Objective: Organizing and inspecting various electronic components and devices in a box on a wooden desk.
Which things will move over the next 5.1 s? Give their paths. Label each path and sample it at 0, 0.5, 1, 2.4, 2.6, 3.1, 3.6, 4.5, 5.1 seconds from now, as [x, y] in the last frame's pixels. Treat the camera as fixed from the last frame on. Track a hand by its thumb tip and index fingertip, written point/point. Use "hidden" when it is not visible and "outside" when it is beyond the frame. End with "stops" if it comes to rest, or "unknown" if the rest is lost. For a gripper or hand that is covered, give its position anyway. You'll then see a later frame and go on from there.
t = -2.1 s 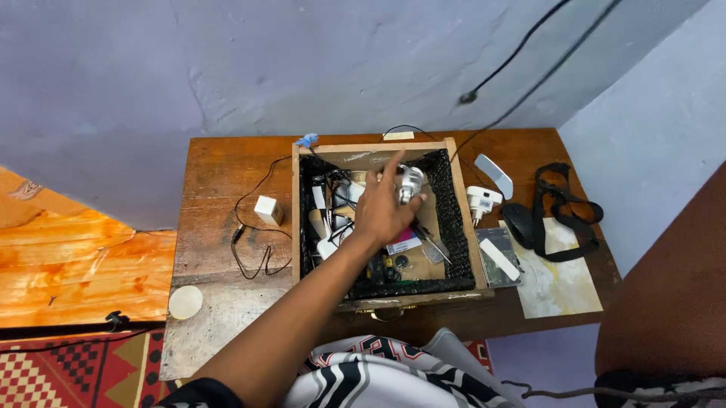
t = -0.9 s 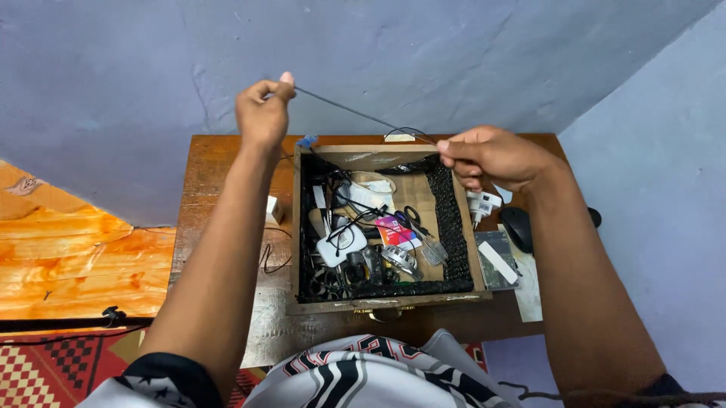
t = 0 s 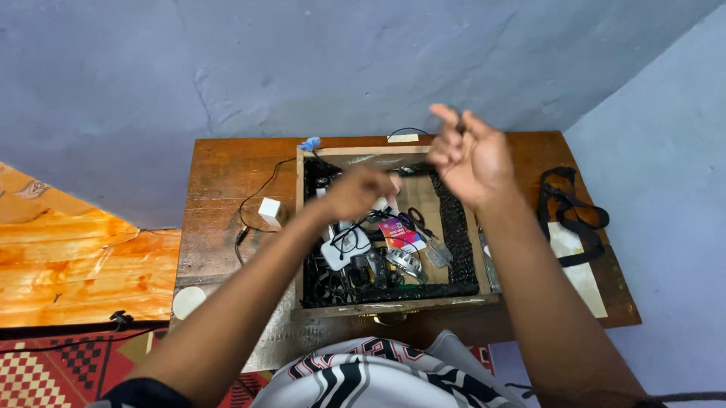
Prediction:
silver cooling fan with cable: [405, 264] [402, 266] [411, 246] [436, 266] [462, 272] [505, 265] [505, 255] [541, 240] [510, 246]
left hand: [397, 175]/[390, 197] [412, 169]/[404, 193] [430, 204]/[417, 218] [445, 208]/[433, 216] [458, 210]/[460, 219] [471, 214]/[478, 222] [464, 213]/[469, 221] [562, 243]/[536, 218] [502, 240]/[497, 243]
right hand: [456, 114]/[423, 119] [430, 145]/[415, 183] [450, 141]/[453, 117] [462, 196]/[458, 210] [470, 198]/[470, 212] [490, 206]/[482, 217] [492, 215]/[487, 222] [520, 215]/[515, 216] [514, 240]/[506, 234]

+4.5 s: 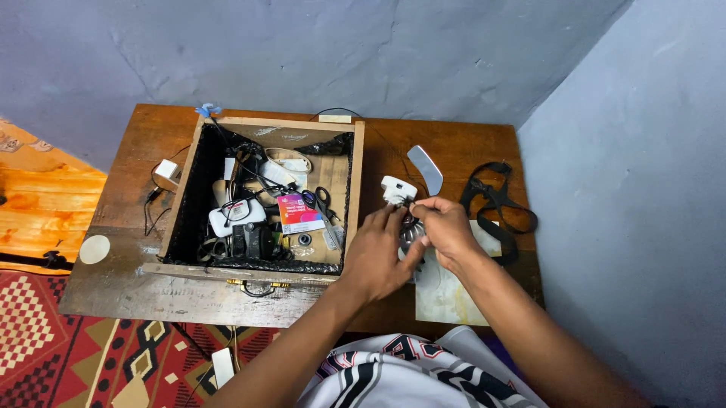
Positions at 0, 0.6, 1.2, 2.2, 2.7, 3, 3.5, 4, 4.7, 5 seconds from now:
silver cooling fan with cable: [411, 232] [399, 238] [398, 236] [367, 246] stops
black camera housing: [253, 241] [253, 241] [253, 241] [265, 230] [225, 204] [193, 197] [199, 183] [209, 186] [230, 189] [220, 185]
small round black lens: [304, 239] [304, 239] [304, 239] hidden hidden [299, 216] [204, 176] [190, 179] [223, 188] [206, 183]
left hand: [420, 238]/[400, 207] [391, 231]/[397, 234] [404, 260]/[377, 237] [268, 238]/[233, 212] [227, 230]/[211, 196] [163, 188]/[203, 180] [161, 165]/[208, 167] [161, 157]/[213, 172] [172, 165]/[226, 172] [163, 161]/[218, 165]
right hand: [415, 205]/[413, 206] [404, 232]/[410, 226] [409, 244]/[416, 236] [291, 234]/[300, 224] [305, 238]/[312, 226] [302, 220]/[311, 217] [212, 186]/[222, 174] [206, 191]/[210, 179] [232, 189]/[238, 182] [216, 187]/[230, 169]

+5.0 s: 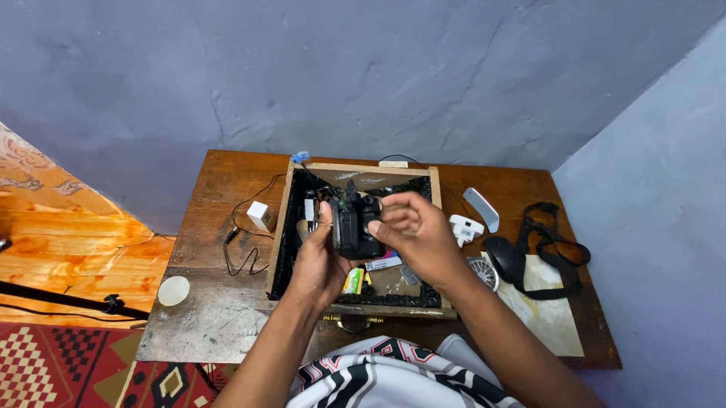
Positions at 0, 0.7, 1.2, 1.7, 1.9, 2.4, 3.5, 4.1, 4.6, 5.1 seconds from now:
black camera housing: [356, 226] [359, 226] [352, 223] [348, 233] [349, 237] [341, 239] [335, 237] [339, 239] [332, 230] [330, 228]
small round black lens: [372, 224] [374, 221] [364, 218] [363, 236] [363, 239] [353, 240] hidden [368, 229] [372, 223] [370, 220]
left hand: [322, 205]/[360, 208] [323, 205]/[364, 207] [317, 204]/[357, 207] [321, 215]/[352, 216] [320, 218]/[350, 220] [312, 219]/[347, 222] [338, 242]/[348, 244] [332, 234]/[350, 237] [317, 224]/[344, 228] [315, 221]/[341, 227]
right hand: [371, 228]/[373, 212] [369, 230]/[372, 218] [384, 214]/[385, 220] [367, 235]/[367, 238] [367, 243]/[364, 242] [369, 244]/[369, 234] [345, 251]/[358, 247] [375, 234]/[371, 233] [387, 225]/[369, 223] [385, 220]/[368, 217]

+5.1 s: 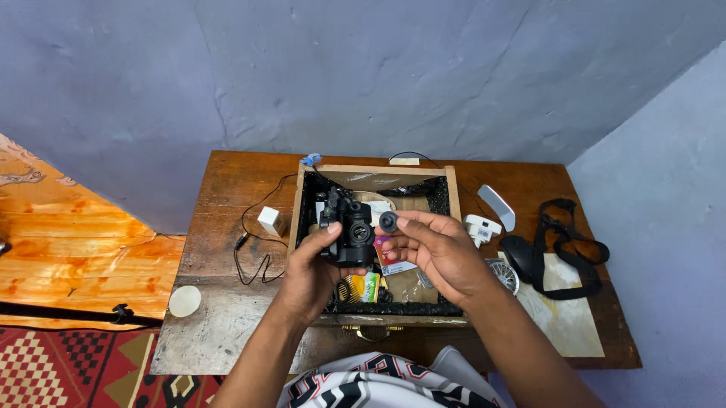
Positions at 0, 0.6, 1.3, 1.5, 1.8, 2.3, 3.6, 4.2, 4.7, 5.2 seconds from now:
black camera housing: [348, 230] [352, 230] [352, 229] [351, 229] [352, 231] [346, 236] [306, 283] [305, 267] stops
small round black lens: [388, 221] [374, 226] [386, 217] [385, 218] [380, 224] [360, 240] hidden hidden hidden hidden
small clear plastic case: [425, 278] [425, 278] [425, 278] [425, 278] hidden hidden hidden [421, 268] [417, 268] [411, 291]
black-handled scissors: hidden hidden hidden hidden hidden hidden [404, 242] [409, 251] [429, 235] [425, 237]
left hand: [332, 223]/[357, 228] [340, 227]/[360, 231] [342, 226]/[358, 227] [341, 226]/[359, 228] [342, 228]/[359, 229] [341, 235]/[357, 232] [309, 281]/[315, 278] [304, 261]/[310, 260] stops
right hand: [403, 220]/[385, 217] [376, 238]/[372, 220] [397, 222]/[387, 215] [397, 222]/[389, 216] [390, 230]/[384, 220] [368, 248]/[366, 234] [375, 273]/[380, 269] [421, 289]/[434, 273] [421, 262]/[418, 264] [410, 274]/[425, 274]

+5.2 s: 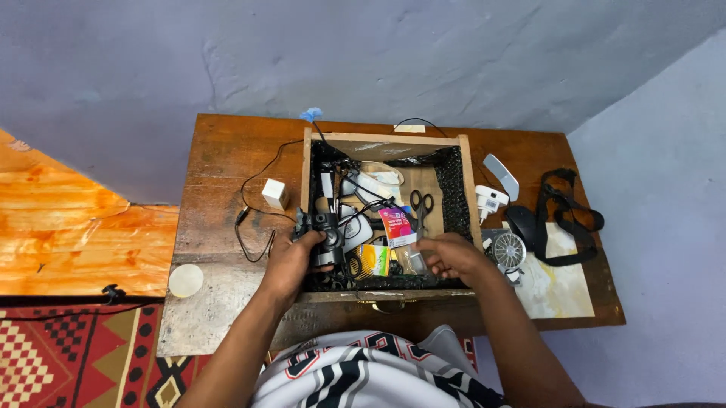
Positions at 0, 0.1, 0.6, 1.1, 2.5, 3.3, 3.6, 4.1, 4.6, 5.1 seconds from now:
black camera housing: [321, 239] [321, 238] [367, 223] [444, 211] [471, 155] [470, 157] [471, 157] [480, 159] stops
small clear plastic case: [415, 257] [423, 257] [534, 205] hidden [497, 207] stops
white pocket modem: [356, 230] [356, 230] [356, 230] [356, 230] [351, 216] [340, 211] [278, 204] [238, 240] [254, 239] [257, 240]
beige comb: [327, 203] [327, 203] [327, 203] [327, 203] [327, 203] [327, 203] [327, 203] [327, 203] [345, 211] [421, 206]
black-handled scissors: hidden hidden hidden hidden hidden [354, 237] [354, 237] [354, 237] [387, 235] [421, 233]
left hand: [320, 233]/[324, 233] [320, 233]/[325, 233] [374, 220]/[371, 215] [456, 210]/[451, 207] [372, 231]/[345, 204] [359, 218]/[345, 200] [295, 209]/[280, 197] [236, 242]/[223, 239] [254, 246]/[231, 244] [254, 240]/[228, 237]
right hand: [418, 241]/[431, 240] [420, 243]/[427, 251] [534, 194]/[552, 194] [497, 186]/[492, 183] [481, 152]/[489, 157] [479, 158]/[489, 162] [477, 158]/[487, 163] [379, 195]/[381, 184] [345, 242]/[356, 231] [406, 215]/[417, 219]

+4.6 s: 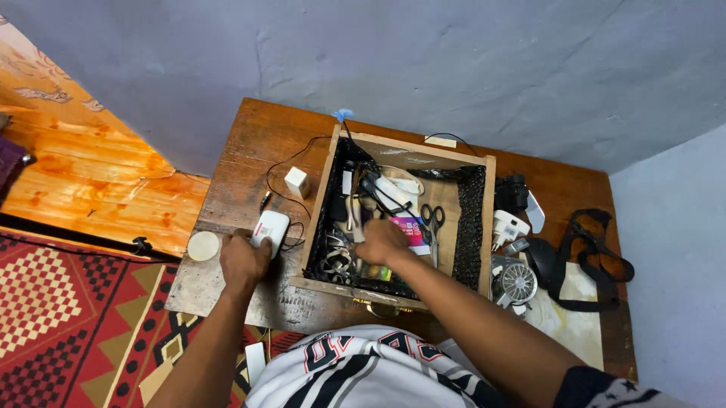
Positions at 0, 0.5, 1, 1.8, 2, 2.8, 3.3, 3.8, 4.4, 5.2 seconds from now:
beige comb: [357, 221] [427, 232] [573, 224] [632, 324] outside stops
yellow-green packet: [378, 271] [378, 271] [378, 271] [357, 219] [296, 224] [295, 274] [302, 279] stops
black-handled scissors: [395, 253] [429, 257] [436, 252] stops
green-handled screwdriver: hidden hidden hidden [424, 291] [424, 291] [439, 284] [469, 276] [477, 274] stops
black-and-white cord bundle: [337, 258] [337, 258] [337, 258] [337, 258] [337, 258] [337, 258] [354, 245] [341, 242] [362, 234] [303, 115]
small black corded gadget: hidden hidden hidden hidden hidden hidden hidden [447, 222] [491, 208] [493, 223]
left hand: [267, 239]/[248, 233] [268, 233]/[245, 225] [336, 210]/[331, 204] [352, 246]/[342, 242] [302, 230]/[290, 239] [300, 282]/[278, 300] [374, 244]/[356, 238] [350, 251]/[330, 232] [369, 229]/[376, 214] [302, 117]/[301, 119]
right hand: [353, 251]/[366, 243] [415, 237]/[427, 243] [554, 220]/[554, 219] [545, 268]/[558, 281] [503, 233]/[509, 233] [413, 278]/[406, 277] [446, 240]/[448, 237] [451, 235]/[451, 236] [502, 194]/[490, 193] [500, 207]/[484, 209]

